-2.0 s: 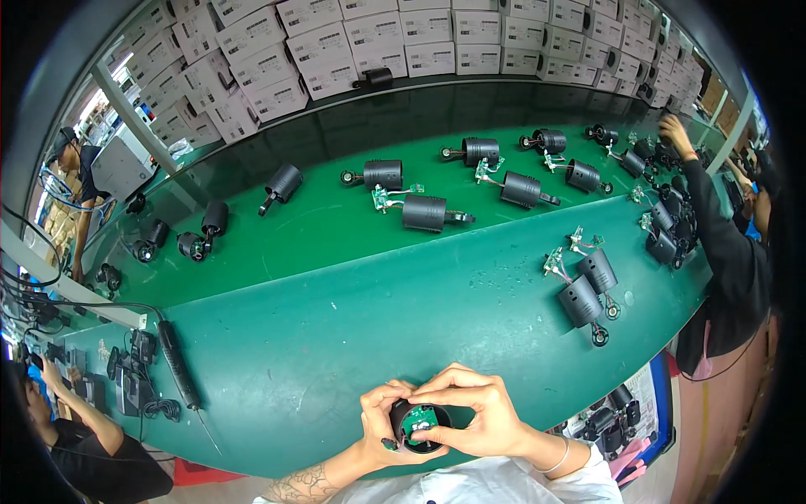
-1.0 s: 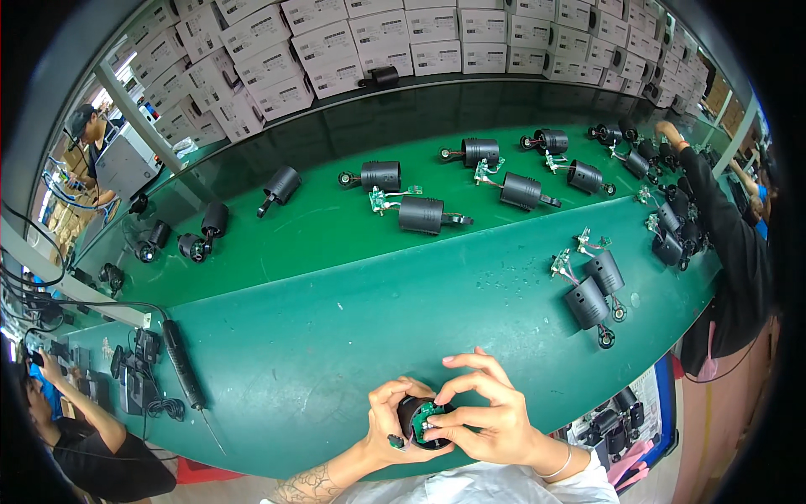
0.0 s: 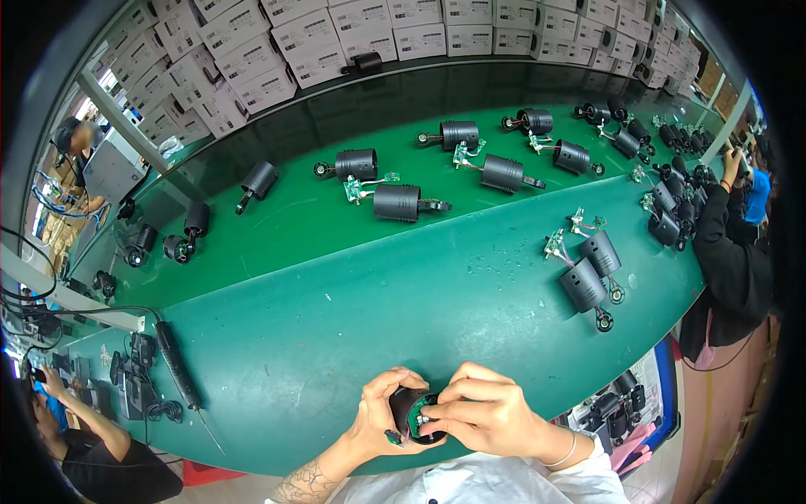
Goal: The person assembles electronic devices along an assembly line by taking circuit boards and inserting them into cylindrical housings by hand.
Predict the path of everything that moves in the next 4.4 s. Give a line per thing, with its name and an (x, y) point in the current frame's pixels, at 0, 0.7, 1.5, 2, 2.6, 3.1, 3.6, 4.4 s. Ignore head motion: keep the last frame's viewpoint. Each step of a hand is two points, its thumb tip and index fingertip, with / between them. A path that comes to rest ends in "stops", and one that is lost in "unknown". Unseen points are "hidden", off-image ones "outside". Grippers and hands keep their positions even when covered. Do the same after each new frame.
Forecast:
black cylindrical housing: (417, 415) (429, 406) (438, 415) (442, 412) (452, 405) (459, 403) (470, 405) (484, 405)
green circuit board with wires: (423, 416) (434, 407) (443, 414) (452, 411) (461, 406) (466, 403) (471, 408) (494, 406)
left hand: (446, 423)/(400, 372) (454, 418)/(416, 362) (465, 423)/(424, 377) (470, 417)/(430, 368) (481, 408)/(442, 358) (495, 410)/(435, 351) (506, 410)/(436, 358) (497, 395)/(466, 384)
right hand: (432, 423)/(425, 419) (448, 411)/(441, 411) (450, 417)/(452, 404) (461, 420)/(461, 414) (468, 414)/(467, 410) (477, 411)/(475, 406) (479, 413)/(482, 405) (493, 413)/(483, 386)

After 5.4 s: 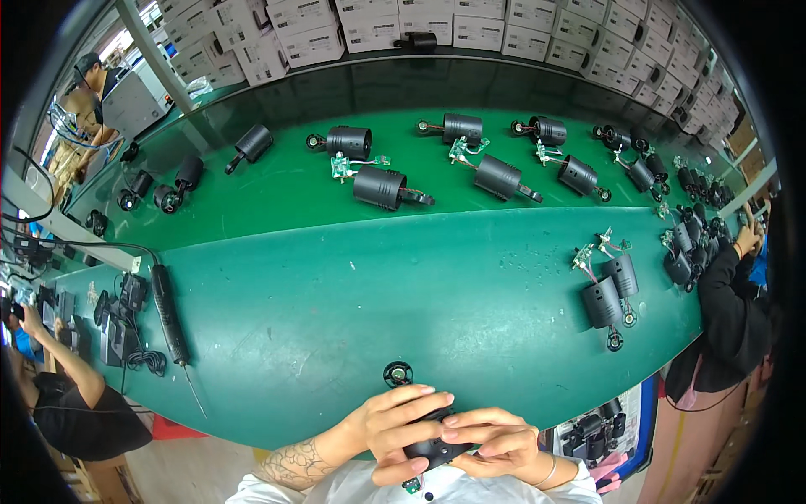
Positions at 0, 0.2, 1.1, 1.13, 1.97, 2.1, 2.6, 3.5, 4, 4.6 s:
black cylindrical housing: (435, 438) (442, 440) (456, 440) (457, 440) (466, 430) (466, 426) (450, 378) (428, 354) stops
green circuit board with wires: hidden hidden hidden hidden hidden hidden (448, 379) (430, 354) stops
black cylindrical housing with wired board: (378, 188) (378, 188) (378, 188) (378, 188) (378, 188) (378, 188) (378, 188) (470, 192) (573, 294) (580, 306)
black cylindrical housing with wired board: (497, 178) (497, 178) (497, 178) (497, 178) (497, 178) (497, 178) (497, 178) (507, 169) (604, 275) (604, 280)
left hand: (410, 465)/(428, 445) (436, 439)/(446, 420) (454, 434)/(453, 438) (455, 434)/(454, 437) (484, 437)/(456, 418) (488, 433)/(462, 411) (477, 379)/(422, 345) (459, 355)/(407, 317) (463, 359)/(419, 319) (464, 355)/(426, 320)
right hand: (441, 457)/(472, 445) (453, 460)/(472, 450) (465, 462)/(467, 462) (465, 459)/(467, 457) (467, 437)/(473, 421) (468, 433)/(474, 413) (454, 405)/(438, 343) (508, 213)/(509, 208) (587, 321)/(597, 307) (588, 201)/(589, 195)

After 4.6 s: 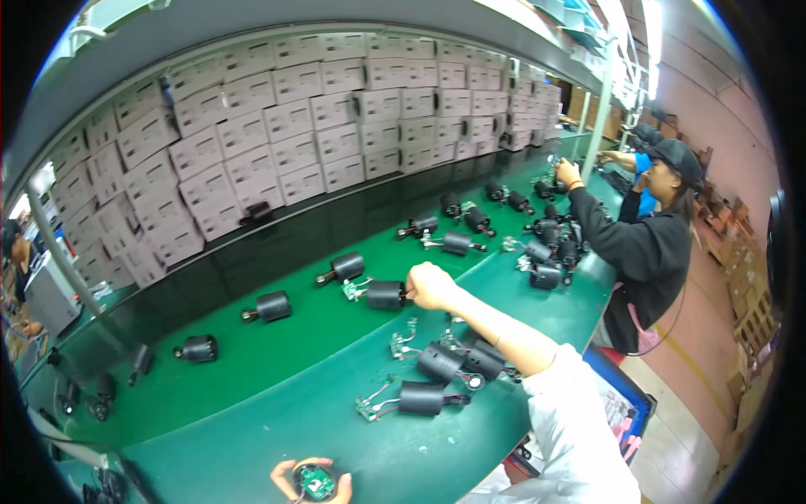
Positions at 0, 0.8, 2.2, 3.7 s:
black cylindrical housing: (315, 481) (334, 490) (361, 491) (362, 498)
green circuit board with wires: (317, 484) (336, 491) (365, 487) (368, 493)
black cylindrical housing with wired board: (385, 295) (492, 356) stops
left hand: (344, 474)/(297, 460) (366, 484)/(314, 465) (391, 490)/(355, 473) (384, 488)/(350, 473)
right hand: (418, 295)/(417, 289) (531, 329)/(533, 318) (373, 495)/(365, 495) outside/(374, 499)

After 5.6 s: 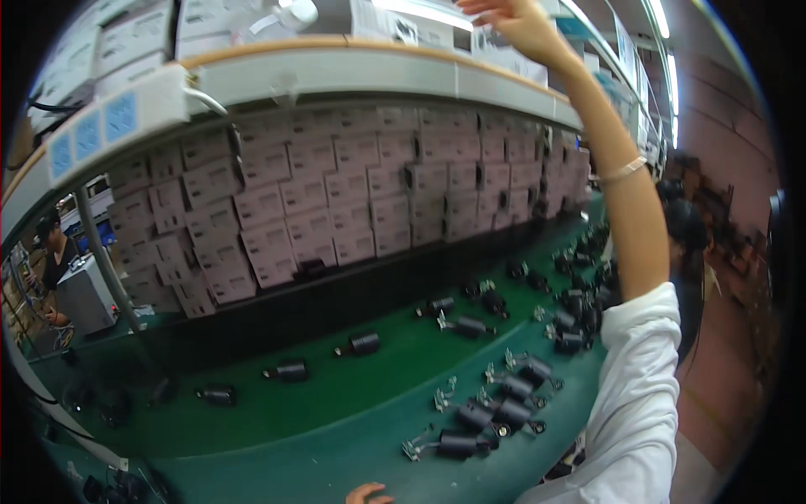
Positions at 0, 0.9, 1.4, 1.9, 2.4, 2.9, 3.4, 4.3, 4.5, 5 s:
black cylindrical housing: (470, 328) (466, 322) outside outside outside outside outside outside outside outside
green circuit board with wires: (443, 323) (439, 321) outside (422, 495) (436, 493) (441, 494) (430, 486) (437, 497) (432, 492) (457, 490)
left hand: outside outside/(389, 500) outside/(416, 492) outside outside outside/(429, 500) outside/(421, 487) outside/(443, 500) outside/(432, 496) outside/(436, 495)
right hand: (483, 20)/(463, 4) (472, 336)/(477, 313) outside/(419, 490) (423, 492)/(412, 483) (432, 487)/(433, 485) (440, 492)/(452, 489) (436, 490)/(431, 479) (415, 501)/(421, 503) (432, 490)/(427, 488) (458, 498)/(461, 494)

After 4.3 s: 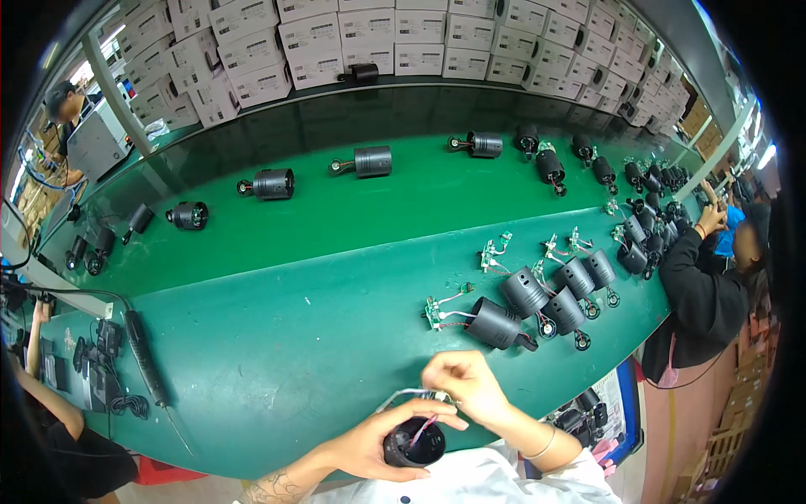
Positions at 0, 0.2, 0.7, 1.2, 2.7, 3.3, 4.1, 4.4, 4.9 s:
black cylindrical housing: (414, 444) (405, 443) (426, 426) (423, 426) (397, 416) (408, 406) (400, 412) stops
green circuit board with wires: (441, 396) (439, 391) (475, 401) (432, 433) (402, 417) hidden hidden (402, 403) (403, 407)
left hand: (424, 473)/(451, 410) (420, 475)/(438, 400) (441, 444)/(443, 398) (447, 428)/(435, 403) (415, 405)/(379, 378) (419, 400)/(411, 364) (414, 403)/(396, 390) (409, 399)/(390, 389) (409, 401)/(397, 399)
right hand: (412, 392)/(418, 398) (439, 387)/(434, 381) (468, 412)/(476, 411) (444, 443)/(437, 445) (402, 427)/(393, 398) (424, 420)/(435, 396) (398, 429)/(397, 418) (395, 428)/(394, 417) (403, 428)/(402, 422)

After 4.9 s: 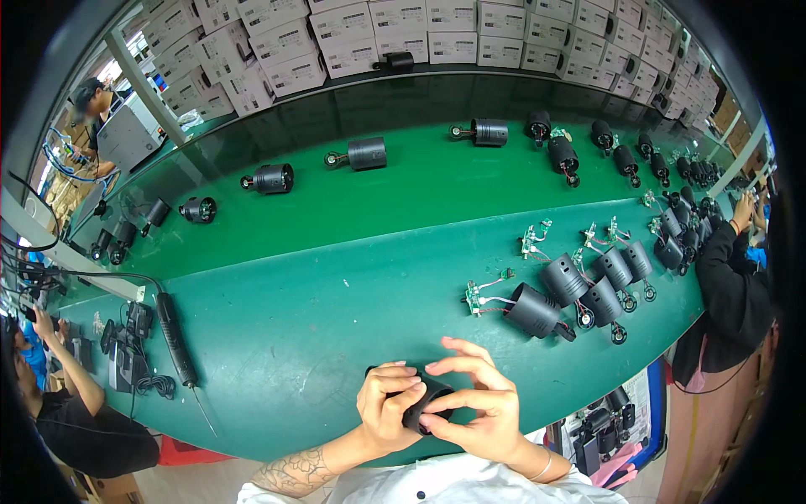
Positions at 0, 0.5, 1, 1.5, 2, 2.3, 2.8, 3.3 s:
black cylindrical housing: (426, 404) (426, 406) (426, 401) (418, 399) (412, 373) (425, 262) (490, 139) (490, 139)
green circuit board with wires: (430, 396) (431, 400) (433, 405) (419, 396) (435, 357) hidden hidden hidden
left hand: (437, 391)/(423, 388) (435, 391)/(425, 389) (434, 395)/(423, 388) (438, 396)/(414, 376) (444, 381)/(422, 370) (456, 398)/(441, 369) (428, 487)/(417, 488) (416, 428)/(411, 414)
right hand: (427, 419)/(427, 412) (422, 420)/(428, 411) (413, 428)/(444, 379) (417, 416)/(447, 370) (429, 373)/(419, 341) (472, 336)/(445, 321) (504, 461)/(478, 450) (533, 436)/(529, 449)

